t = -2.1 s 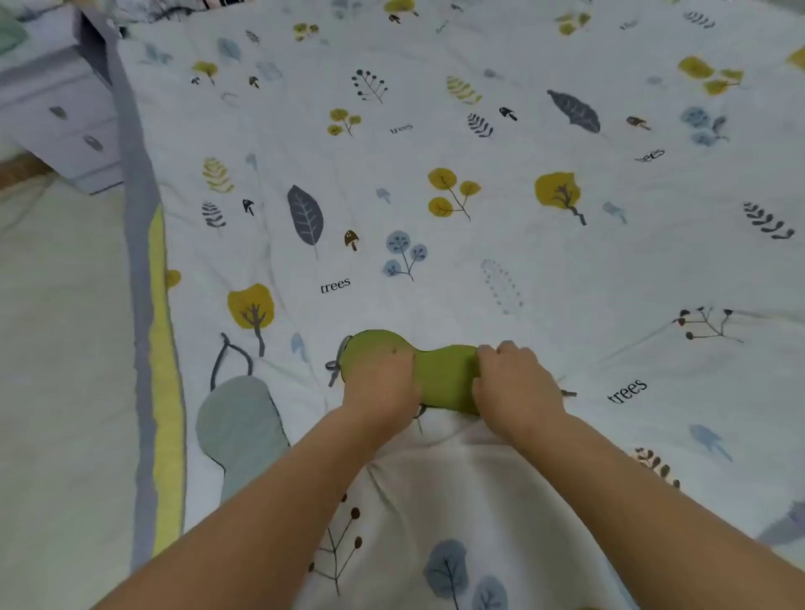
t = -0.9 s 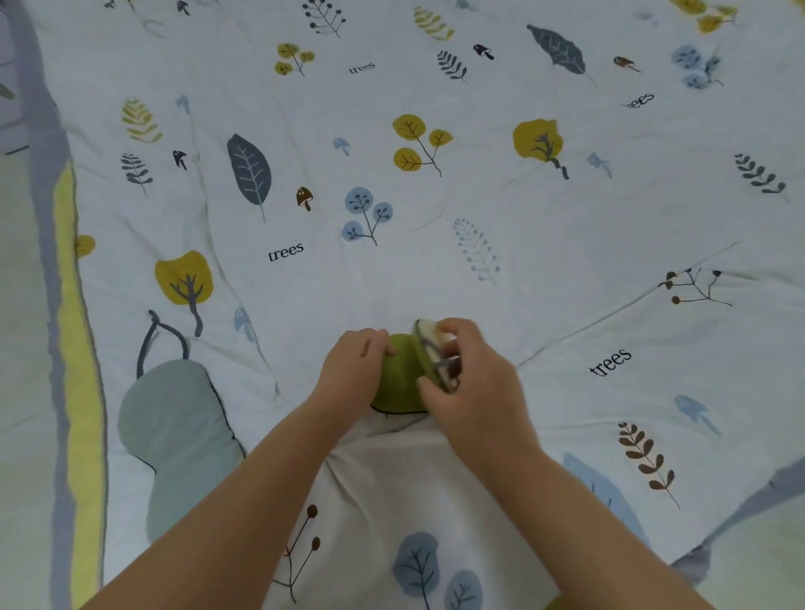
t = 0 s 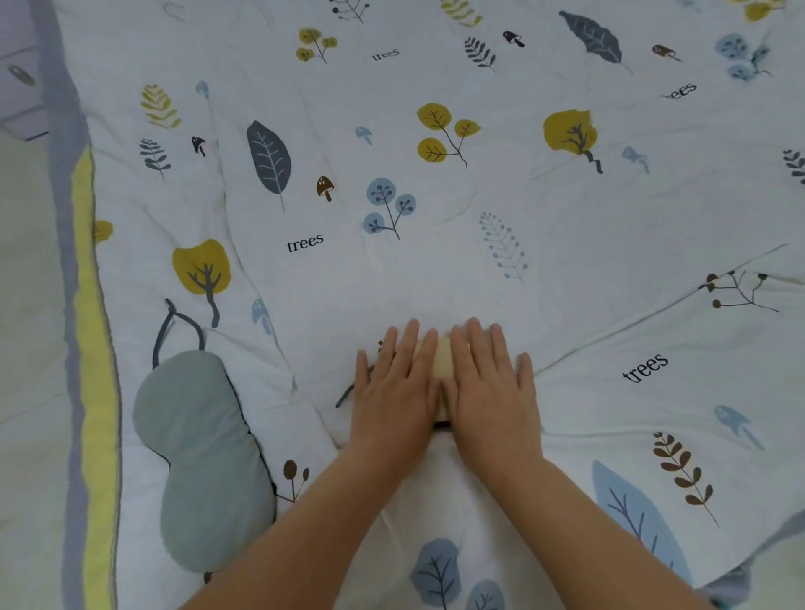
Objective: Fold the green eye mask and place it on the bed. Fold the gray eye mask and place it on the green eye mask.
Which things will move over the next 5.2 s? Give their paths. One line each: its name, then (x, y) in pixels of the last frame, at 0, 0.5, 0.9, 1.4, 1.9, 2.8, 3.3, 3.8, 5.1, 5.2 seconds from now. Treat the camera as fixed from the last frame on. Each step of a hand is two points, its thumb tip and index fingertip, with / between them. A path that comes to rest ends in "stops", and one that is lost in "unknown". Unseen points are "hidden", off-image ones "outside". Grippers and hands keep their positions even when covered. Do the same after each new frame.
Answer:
green and beige eye mask: (441, 380) (441, 379) (410, 369) (294, 292) (297, 295) (286, 295) stops
gray and pink eye mask: (205, 459) (205, 459) (205, 459) (205, 459) (205, 459) (187, 473) (310, 463) (491, 414) (446, 411) (450, 408)
left hand: (436, 373)/(430, 324) (424, 368)/(414, 325) (386, 344)/(374, 338) (270, 272)/(261, 268) (270, 278)/(261, 280) (228, 428)/(247, 402) (307, 403)/(293, 398) (416, 370)/(418, 352) (393, 388)/(409, 367) (394, 381)/(402, 354)
right hand: (445, 370)/(459, 317) (460, 357)/(463, 326) (423, 346)/(436, 331) (305, 270)/(322, 258) (312, 275)/(334, 262) (243, 482)/(276, 449) (379, 413)/(373, 416) (562, 361)/(572, 347) (483, 376)/(480, 354) (495, 375)/(495, 335)

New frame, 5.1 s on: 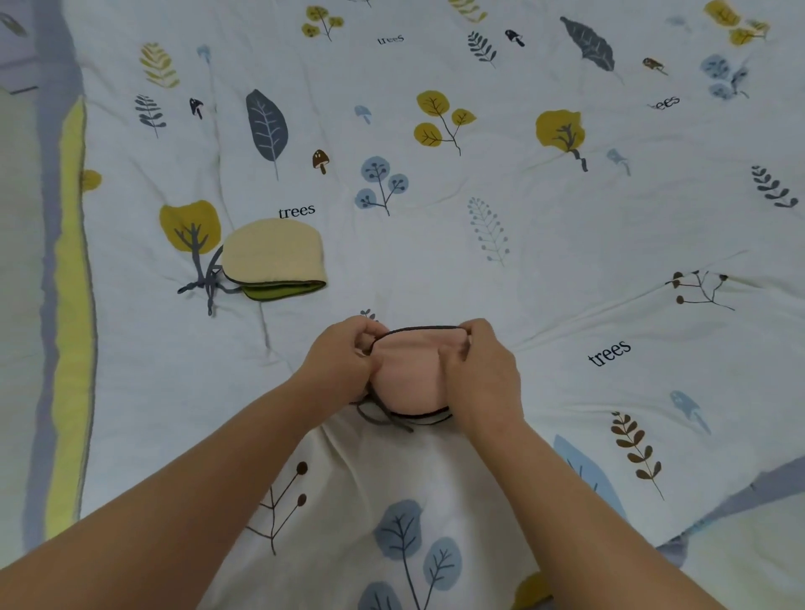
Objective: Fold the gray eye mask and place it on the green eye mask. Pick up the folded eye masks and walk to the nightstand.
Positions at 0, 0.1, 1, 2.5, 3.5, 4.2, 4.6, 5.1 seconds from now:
gray and pink eye mask: (420, 372) (424, 371) (432, 374) (279, 261) (64, 256) hidden hidden hidden
left hand: (372, 354)/(389, 335) (374, 347)/(383, 323) (409, 354)/(397, 316) (248, 250)/(251, 251) outside/(64, 172) unknown
right hand: (459, 347)/(458, 328) (470, 348)/(474, 312) (453, 349)/(461, 315) (290, 240)/(319, 237) (91, 185)/(175, 189) unknown

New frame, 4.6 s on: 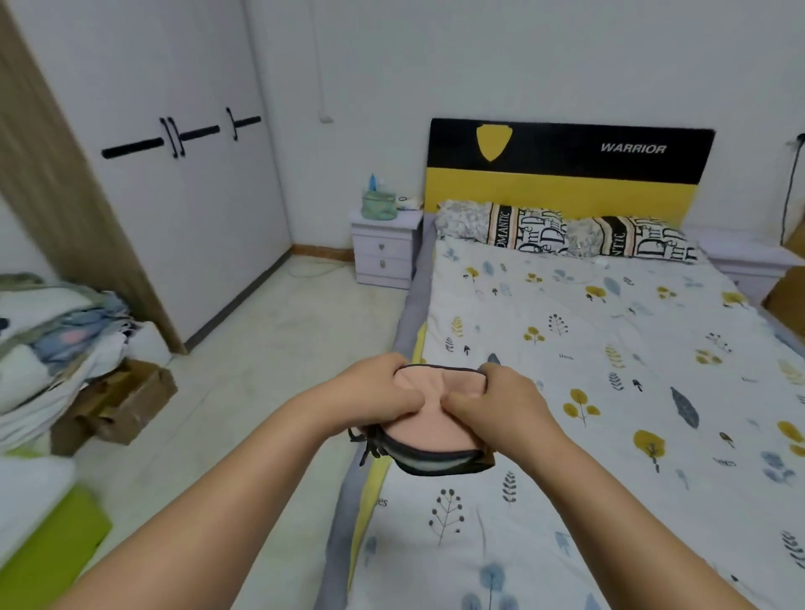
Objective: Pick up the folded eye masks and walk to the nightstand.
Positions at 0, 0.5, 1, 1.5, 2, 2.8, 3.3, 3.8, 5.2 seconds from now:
green and beige eye mask: (434, 433) (220, 445) (25, 411) (134, 307) (199, 260) (268, 209) (311, 186) (329, 169) hidden
gray and pink eye mask: (431, 415) (238, 421) (65, 393) (153, 307) (210, 265) (275, 215) (315, 192) (332, 174) (375, 168)
left hand: (417, 395)/(413, 390) (217, 401)/(203, 398) (40, 370)/(59, 368) (140, 288)/(147, 290) (206, 244)/(207, 249) (274, 203)/(276, 205) (313, 182)/(314, 185) (331, 165)/(333, 167) (373, 161)/(375, 164)
right hand: (447, 390)/(462, 393) (254, 393)/(279, 389) (71, 367)/(103, 370) (165, 289)/(180, 293) (216, 241)/(230, 251) (283, 202)/(287, 208) (320, 181)/(325, 185) (337, 165)/(342, 169) (378, 162)/(381, 167)

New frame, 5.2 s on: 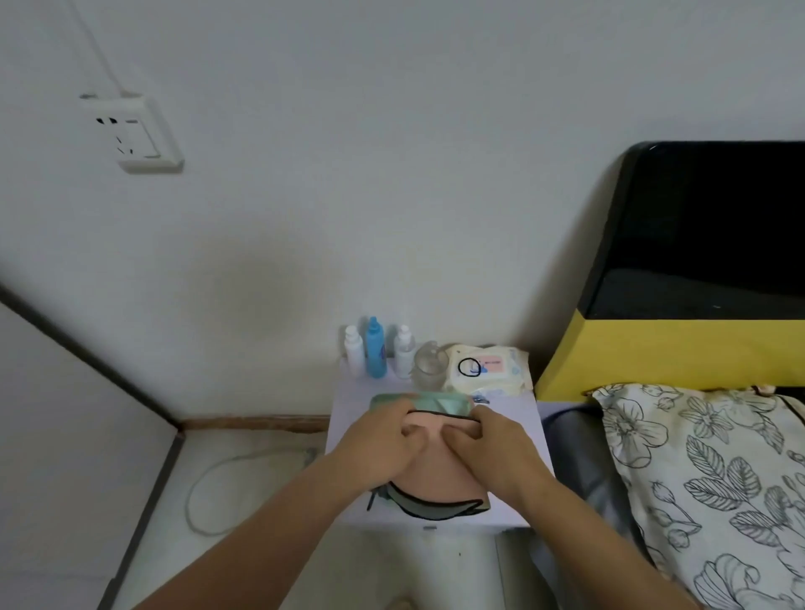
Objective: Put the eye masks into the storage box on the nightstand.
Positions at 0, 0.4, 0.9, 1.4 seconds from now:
gray and pink eye mask: (436, 463) (427, 434) (422, 453) (421, 459)
left hand: (422, 421)/(424, 411) (413, 407)/(412, 400) (413, 432)/(409, 426) (405, 434)/(409, 436)
right hand: (445, 421)/(454, 426) (433, 404)/(449, 411) (425, 428)/(435, 435) (425, 440)/(430, 447)

